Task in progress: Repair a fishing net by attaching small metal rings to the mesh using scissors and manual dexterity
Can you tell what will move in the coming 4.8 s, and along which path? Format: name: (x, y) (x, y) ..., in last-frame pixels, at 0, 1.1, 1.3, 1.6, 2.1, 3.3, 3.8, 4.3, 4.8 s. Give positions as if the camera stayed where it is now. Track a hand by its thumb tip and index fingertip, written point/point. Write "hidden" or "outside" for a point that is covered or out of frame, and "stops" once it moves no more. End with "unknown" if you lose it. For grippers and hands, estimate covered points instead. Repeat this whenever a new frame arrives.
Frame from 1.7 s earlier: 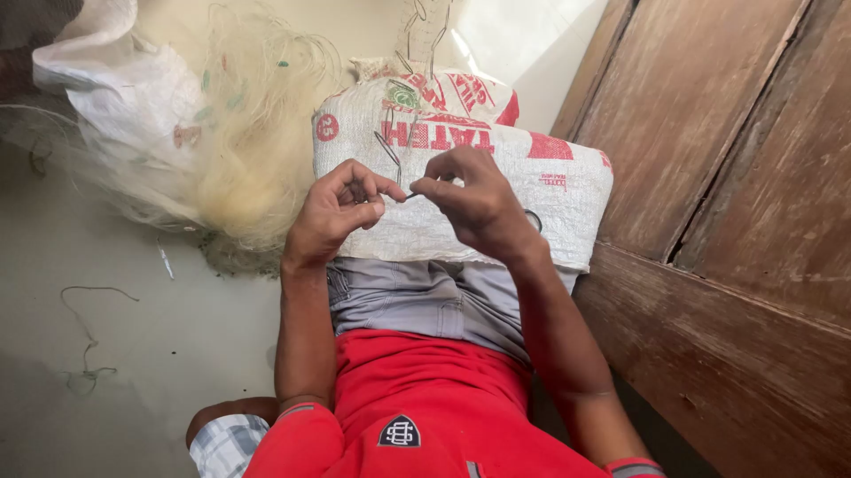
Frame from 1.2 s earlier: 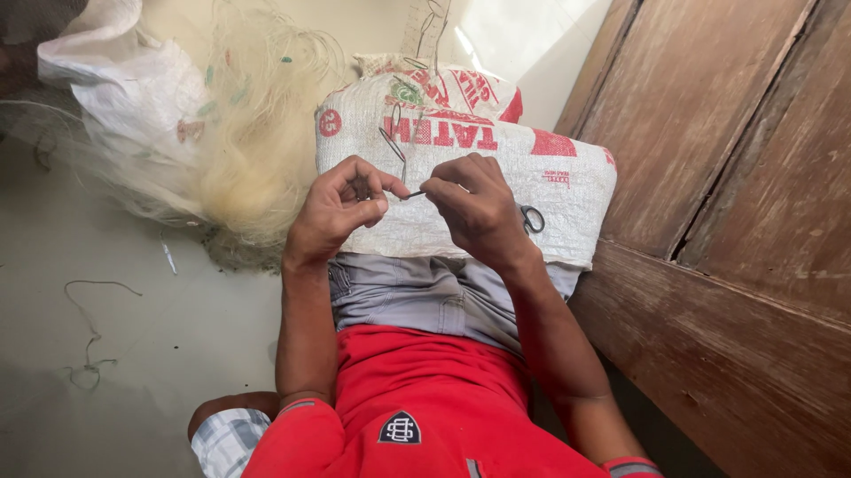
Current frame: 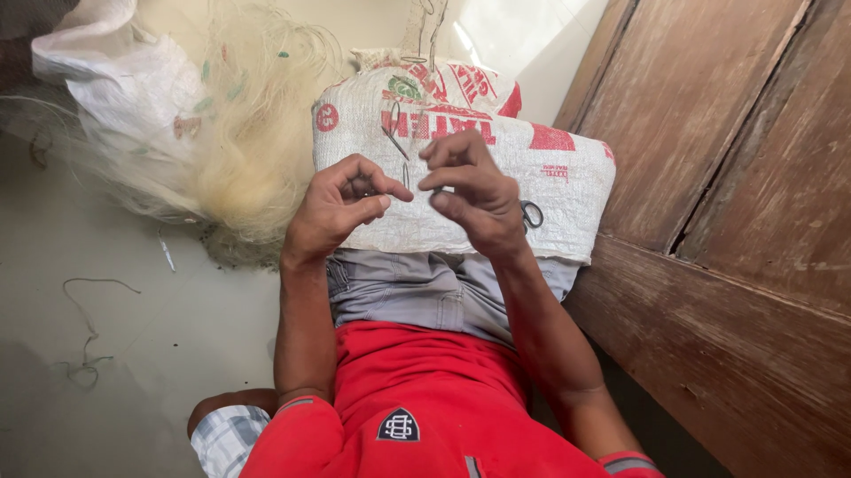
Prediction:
black netting needle: hidden (440, 163) (441, 160) (449, 161) (452, 209) (437, 255) (505, 175) (427, 201) (420, 210)
fishing net strip with oval metal rings: (402, 146) (400, 142) (401, 143) (403, 145) (401, 149) (408, 162) stops
right hand: (432, 196)/(419, 185) (427, 180)/(421, 184) (430, 177)/(423, 181) (436, 175)/(428, 181) (433, 221)/(426, 219) (415, 247)/(403, 248) (490, 186)/(490, 128) (455, 189)/(425, 190) (445, 198)/(418, 207)

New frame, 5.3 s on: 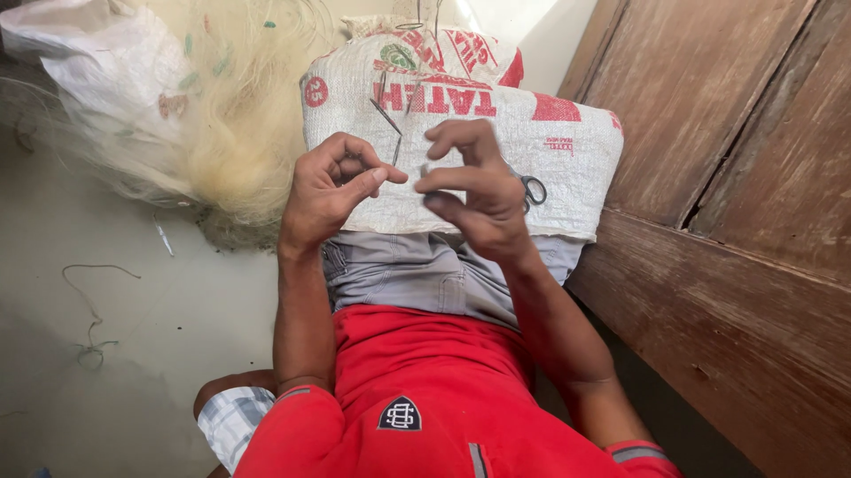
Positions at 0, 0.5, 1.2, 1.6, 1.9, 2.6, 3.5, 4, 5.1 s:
black netting needle: (427, 183) (441, 181) (434, 157) (435, 149) (436, 147) (447, 170) (452, 159) (438, 215) (400, 218)
left hand: (384, 175)/(377, 168) (389, 179)/(383, 170) (395, 188)/(379, 169) (394, 190)/(381, 171) (397, 193)/(383, 174) (393, 189)/(382, 180) (398, 194)/(379, 177) (395, 194)/(379, 175) (392, 184)/(387, 175)
right hand: (424, 198)/(416, 188) (440, 199)/(434, 178) (417, 173)/(420, 186) (420, 165)/(414, 169) (420, 163)/(415, 167) (430, 187)/(420, 185) (434, 179)/(424, 177) (409, 207)/(397, 188) (402, 198)/(408, 164)

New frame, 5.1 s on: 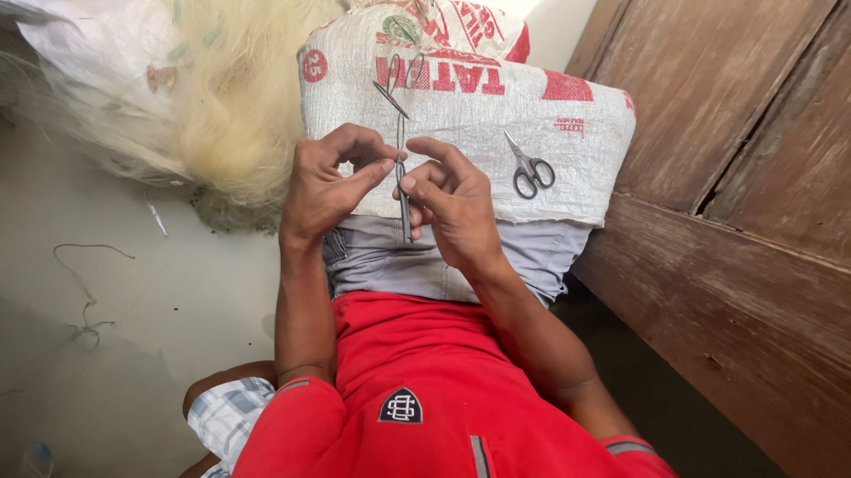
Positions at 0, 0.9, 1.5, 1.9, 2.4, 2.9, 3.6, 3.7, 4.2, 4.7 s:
black netting needle: (403, 202) (396, 169) (539, 124) (638, 206) (451, 199) (414, 229) (459, 164) (443, 165) (416, 177) (411, 182)
left hand: (394, 166)/(390, 155) (392, 174)/(385, 152) (378, 176)/(373, 155) (377, 174)/(369, 155) (374, 154)/(365, 148) (384, 171)/(381, 156) (385, 175)/(370, 159) (384, 175)/(369, 159) (384, 180)/(371, 167) (382, 185)/(371, 170)
right hand: (405, 180)/(412, 144) (408, 165)/(413, 147) (611, 118)/(594, 99) (668, 209)/(656, 191) (427, 191)/(421, 179) (392, 220)/(373, 200) (460, 171)/(444, 134) (458, 162)/(433, 142) (424, 165)/(417, 171) (422, 172)/(414, 181)

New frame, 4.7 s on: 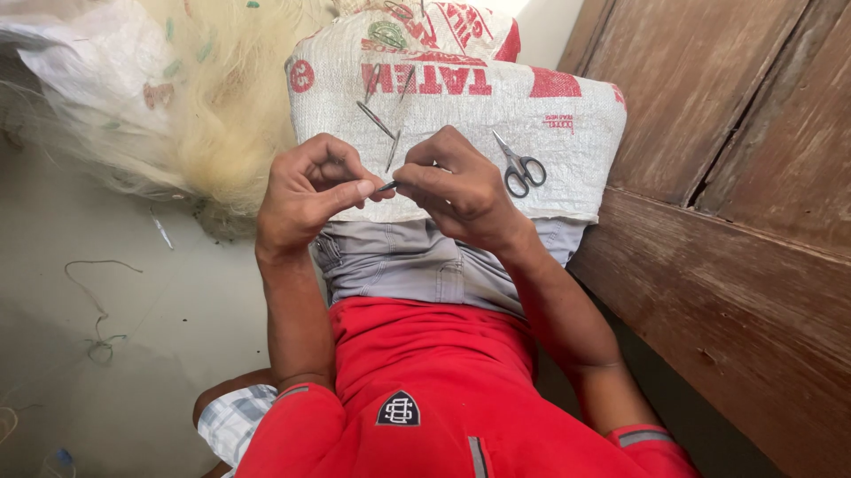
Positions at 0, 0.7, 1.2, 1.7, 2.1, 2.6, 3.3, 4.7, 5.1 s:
black netting needle: (391, 186) (399, 179) (404, 174) (392, 174) (395, 173) (394, 187) (408, 170) (397, 187) (398, 203)
right hand: (401, 176)/(394, 185) (428, 254)/(418, 243) (417, 166)/(407, 167) (406, 161)/(396, 169) (409, 157)/(396, 169) (406, 172)/(396, 181) (417, 162)/(402, 145) (407, 181)/(392, 168) (392, 196)/(373, 180)

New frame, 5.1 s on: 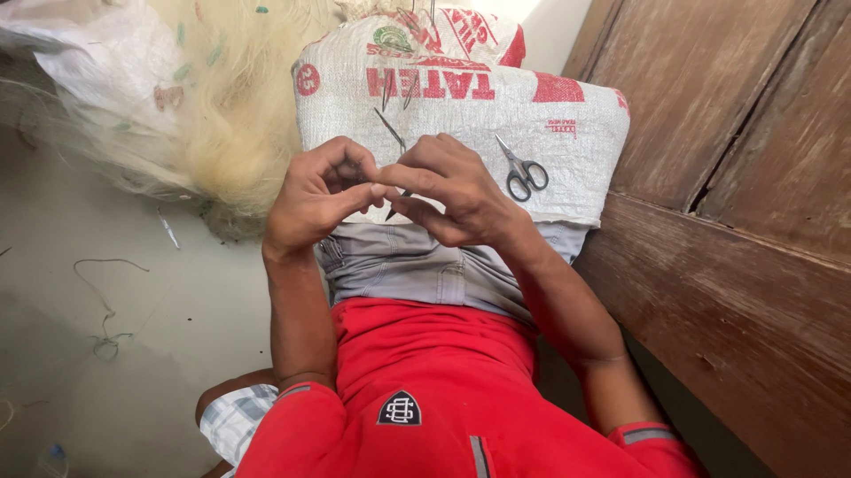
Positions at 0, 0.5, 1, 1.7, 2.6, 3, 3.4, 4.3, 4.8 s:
black netting needle: (400, 202) (419, 207) (435, 211) (427, 204) (428, 193) (423, 178) (416, 169) (389, 199) hidden
fishing net strip with oval metal rings: (396, 134) (387, 125) (379, 124) (378, 128) (372, 128) (346, 109) (369, 125) (377, 147) (380, 137)
left hand: (381, 189)/(374, 179) (372, 181)/(365, 172) (365, 184)/(352, 167) (375, 199)/(352, 169) (372, 188)/(345, 174) (329, 160)/(318, 161) (344, 180)/(331, 167) (360, 203)/(350, 184) (354, 196)/(347, 183)
right hand: (394, 195)/(375, 178) (396, 326)/(375, 319) (406, 204)/(404, 198) (399, 210)/(393, 217) (402, 203)/(394, 199) (415, 184)/(397, 148) (437, 170)/(409, 158) (410, 185)/(387, 192) (297, 408)/(273, 388)

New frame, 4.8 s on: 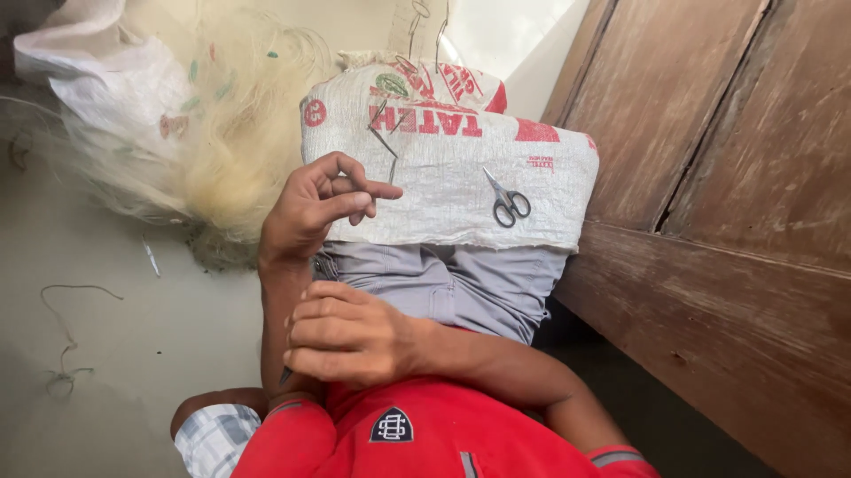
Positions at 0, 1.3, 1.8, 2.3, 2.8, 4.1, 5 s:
black netting needle: hidden (373, 220) (378, 206) (408, 187) hidden (417, 203) (260, 317)
fishing net strip with oval metal rings: (390, 149) (362, 131) (364, 132) (366, 130) (366, 136) stops
left hand: (363, 199)/(357, 188) (358, 183)/(328, 168) (363, 184)/(330, 168) (361, 181)/(336, 170) (363, 185)/(341, 172) (355, 194)/(331, 186) (371, 200)/(336, 183)
right hand: (314, 374)/(286, 362) (368, 209)/(384, 186) (378, 198)/(387, 167) (411, 195)/(412, 186) (395, 203)/(394, 190) (398, 211)/(387, 210) (280, 311)/(240, 303)

